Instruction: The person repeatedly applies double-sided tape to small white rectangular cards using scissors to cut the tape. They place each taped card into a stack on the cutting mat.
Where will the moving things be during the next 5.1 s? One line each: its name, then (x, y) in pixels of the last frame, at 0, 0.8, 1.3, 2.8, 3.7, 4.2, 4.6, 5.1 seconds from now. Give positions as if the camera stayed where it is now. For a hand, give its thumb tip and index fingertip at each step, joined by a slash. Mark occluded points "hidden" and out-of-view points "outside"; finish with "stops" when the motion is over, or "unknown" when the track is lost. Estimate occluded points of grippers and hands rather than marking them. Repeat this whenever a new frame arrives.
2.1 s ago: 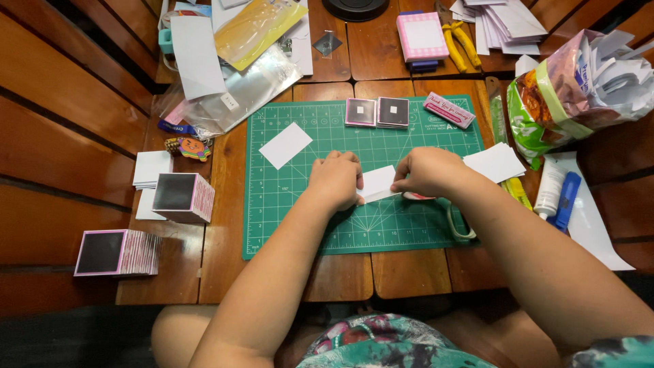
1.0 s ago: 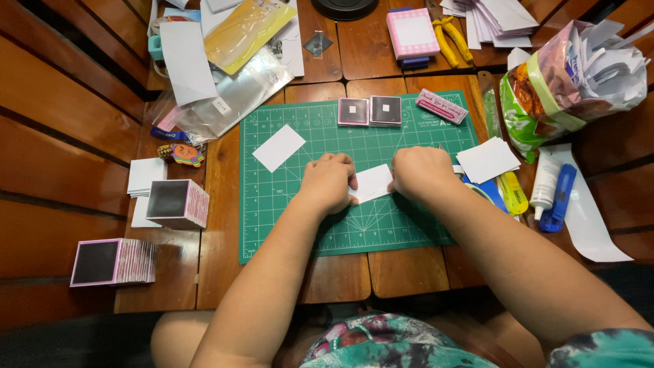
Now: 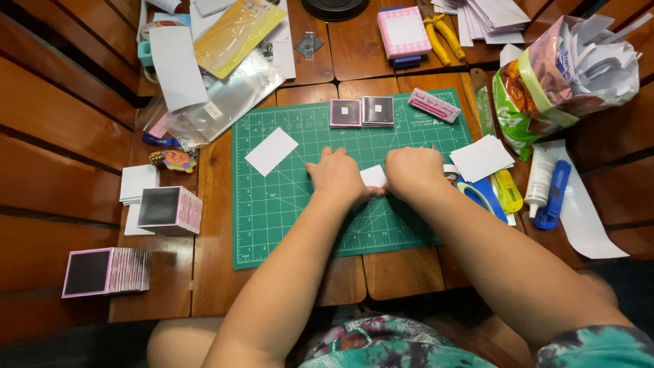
roll of double-sided tape: (449, 172) (450, 171) (452, 166) (400, 170) (399, 167) stops
scissors with pale green handles: (465, 189) (465, 189) hidden (451, 187) (434, 236) (417, 223) stops
left hand: (382, 193)/(353, 174) (370, 190)/(368, 187) (388, 216)/(381, 191) (389, 185)/(383, 179) (391, 185)/(384, 183) (388, 184)/(382, 182) stops
right hand: (385, 185)/(400, 170) (384, 186)/(401, 169) (390, 188)/(399, 179) (457, 191)/(462, 172) (433, 263)/(442, 232) (418, 252)/(428, 226) (416, 250)/(425, 223) (416, 249)/(422, 224)

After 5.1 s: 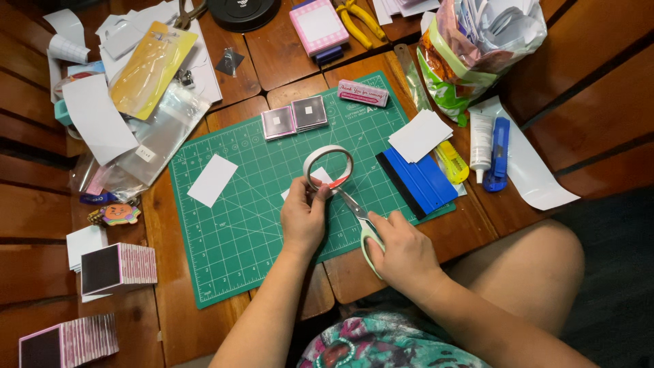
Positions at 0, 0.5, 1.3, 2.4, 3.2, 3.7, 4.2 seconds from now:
white rectangular card: (310, 182) (310, 182) (310, 182) (308, 193) (273, 199) (270, 191) (270, 191)
roll of double-sided tape: (328, 168) (289, 157) (289, 158) (275, 161) (215, 176) (247, 181) (306, 189)
scissors with pale green handles: (363, 218) (403, 184) (382, 181) stops
left hand: (324, 186)/(317, 185) (293, 174)/(291, 172) (291, 175)/(289, 173) (280, 179)/(278, 176) (224, 195)/(224, 188) (248, 195)/(260, 187) (291, 203)/(286, 187)
right hand: (370, 245)/(370, 218) (407, 206)/(411, 180) (337, 203)/(337, 190) (314, 191)/(332, 182) (275, 184)/(261, 186) (268, 195)/(255, 181) (312, 204)/(300, 193)

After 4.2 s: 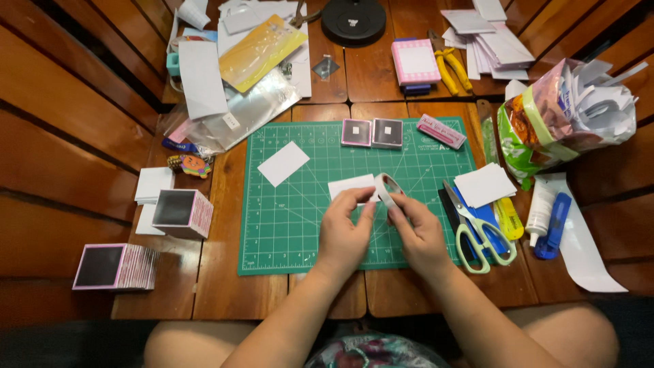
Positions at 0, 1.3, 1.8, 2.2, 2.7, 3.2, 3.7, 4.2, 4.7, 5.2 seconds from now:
roll of double-sided tape: (389, 194) (416, 200) (400, 229) (381, 216) (380, 215) (380, 212) (379, 212) (378, 212) (379, 212) (386, 210)
left hand: (372, 202)/(372, 187) (383, 211)/(380, 214) (334, 193)/(339, 188) (334, 195)/(338, 193) (334, 195)/(337, 194) (333, 196)/(336, 194) (335, 200)/(336, 195) (337, 203)/(336, 194) (338, 204)/(336, 194) (342, 206)/(338, 191)
right hand: (391, 209)/(382, 196) (405, 212)/(403, 206) (370, 221)/(377, 223) (348, 203)/(353, 200) (349, 203)/(351, 199) (349, 202)/(351, 197) (348, 202)/(350, 197) (348, 201)/(350, 196) (348, 201)/(351, 197) (355, 194)/(360, 196)

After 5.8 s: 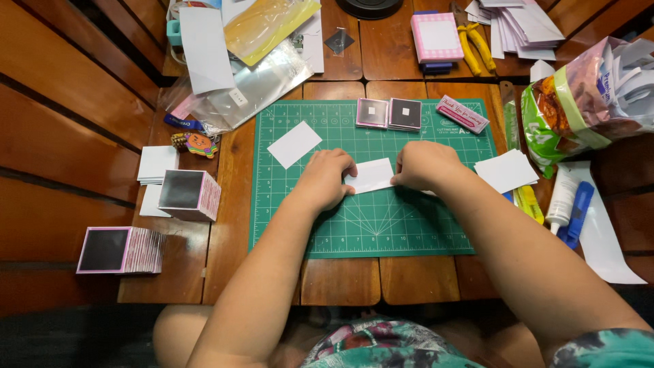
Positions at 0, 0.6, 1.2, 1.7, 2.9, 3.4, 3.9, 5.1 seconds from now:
white rectangular card: (370, 175) (371, 174) (376, 171) (374, 173) (368, 174) (369, 175) (366, 172) (389, 169)
roll of double-sided tape: (427, 191) hidden hidden hidden (428, 190) hidden hidden (400, 160)
scissors with pale green handles: (478, 189) (478, 189) (478, 189) (478, 189) hidden hidden hidden (488, 208)
left hand: (354, 192)/(350, 177) (354, 192)/(351, 177) (382, 186)/(361, 169) (369, 190)/(350, 171) (388, 207)/(391, 183) (390, 208)/(393, 191) (395, 193)/(389, 171) (389, 181)/(382, 174)
right hand: (394, 180)/(402, 179) (396, 179)/(404, 179) (395, 179)/(404, 179) (395, 180)/(405, 177) (403, 168)/(409, 169) (404, 164)/(411, 169) (401, 176)/(398, 178) (484, 239)/(487, 211)

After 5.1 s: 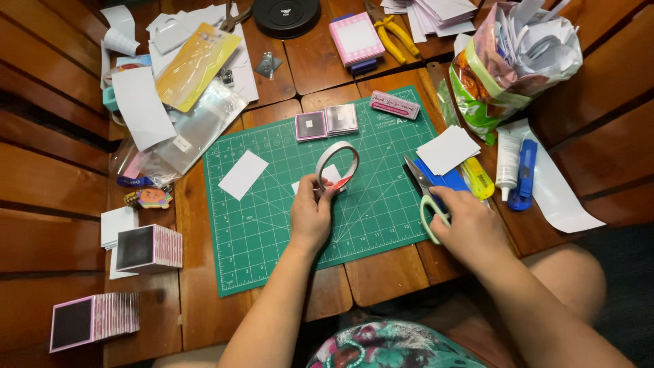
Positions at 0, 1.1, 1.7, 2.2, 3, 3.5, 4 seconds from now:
roll of double-sided tape: (336, 167) (341, 164) (341, 163) (339, 162) (321, 155) (329, 156) (315, 153)
scissors with pale green handles: (426, 192) (369, 217) (368, 215) (365, 216) (389, 201) (397, 201) (397, 201)
left hand: (331, 188)/(324, 184) (336, 186)/(328, 181) (336, 186)/(329, 180) (336, 185)/(328, 180) (321, 179)/(315, 174) (327, 179)/(320, 174) (317, 175)/(310, 171)
right hand: (436, 221)/(433, 193) (376, 243)/(379, 218) (374, 243)/(378, 216) (372, 242)/(377, 215) (393, 223)/(398, 198) (349, 209)/(341, 192) (345, 210)/(343, 188)

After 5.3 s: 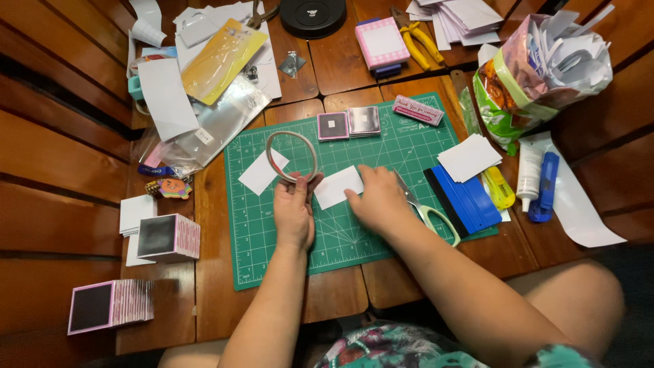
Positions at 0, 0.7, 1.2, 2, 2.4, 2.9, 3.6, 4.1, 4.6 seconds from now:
white rectangular card: (338, 187) (427, 148) (466, 157) stops
white rectangular card: (264, 171) (264, 171) (264, 171) (264, 171) (264, 169) (293, 170) (325, 195) (313, 200) (313, 200)
roll of double-sided tape: (291, 156) (300, 159) (302, 159) (405, 178) (409, 213) (409, 233) (390, 236) (394, 221) (420, 207)
left hand: (301, 179)/(298, 174) (306, 182)/(302, 176) (309, 182)/(305, 179) (294, 171)/(272, 163) (271, 189)/(239, 175) (278, 181)/(269, 171) (319, 201)/(319, 187) (383, 230)/(377, 230) (368, 228)/(365, 228)
right hand: (347, 193)/(359, 168) (453, 147)/(453, 129) (481, 153)/(487, 137) (414, 199)/(411, 189) (428, 228)/(419, 223) (426, 240)/(416, 228) (410, 242)/(396, 237) (401, 240)/(387, 227) (396, 218)/(399, 214)

